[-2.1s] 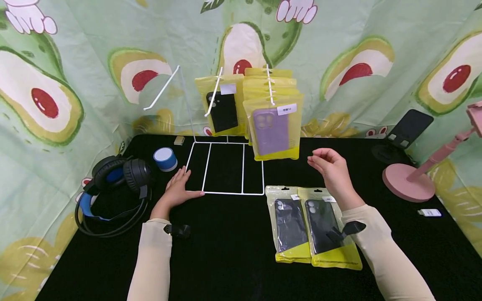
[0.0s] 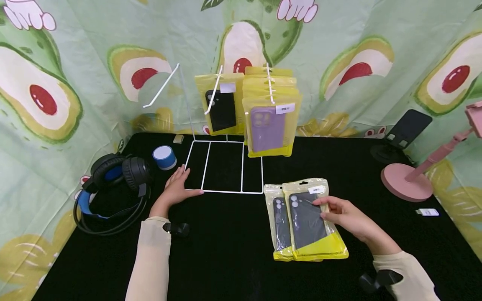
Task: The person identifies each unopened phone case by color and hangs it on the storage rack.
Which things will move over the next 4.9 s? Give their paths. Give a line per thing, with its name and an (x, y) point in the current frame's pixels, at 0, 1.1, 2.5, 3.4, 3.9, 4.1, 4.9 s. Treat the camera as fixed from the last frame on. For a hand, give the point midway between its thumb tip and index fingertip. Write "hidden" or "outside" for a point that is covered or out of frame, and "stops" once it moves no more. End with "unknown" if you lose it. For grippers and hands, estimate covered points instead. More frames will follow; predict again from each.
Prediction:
black phone case in yellow pouch: (313, 220) (213, 155) (220, 117) (224, 112) stops
right hand: (315, 207) (229, 157) (226, 129) (294, 180) (309, 197) (306, 202) (296, 205)

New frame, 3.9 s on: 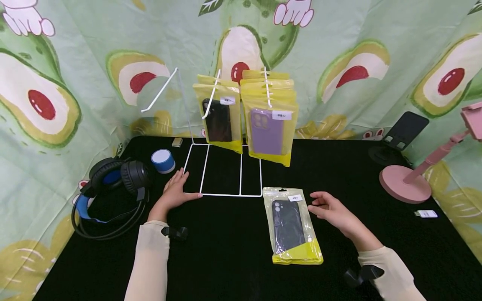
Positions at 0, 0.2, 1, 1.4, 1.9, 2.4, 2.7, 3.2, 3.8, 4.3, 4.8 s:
black phone case in yellow pouch: (291, 225) (291, 225) (287, 224) (282, 219) (264, 208) (246, 187) (235, 176) (217, 157) (217, 145) (214, 134) (219, 127)
right hand: (308, 199) (305, 204) (295, 208) (291, 201) (278, 194) (266, 179) (257, 169) (239, 152) (236, 141) (234, 139) unknown

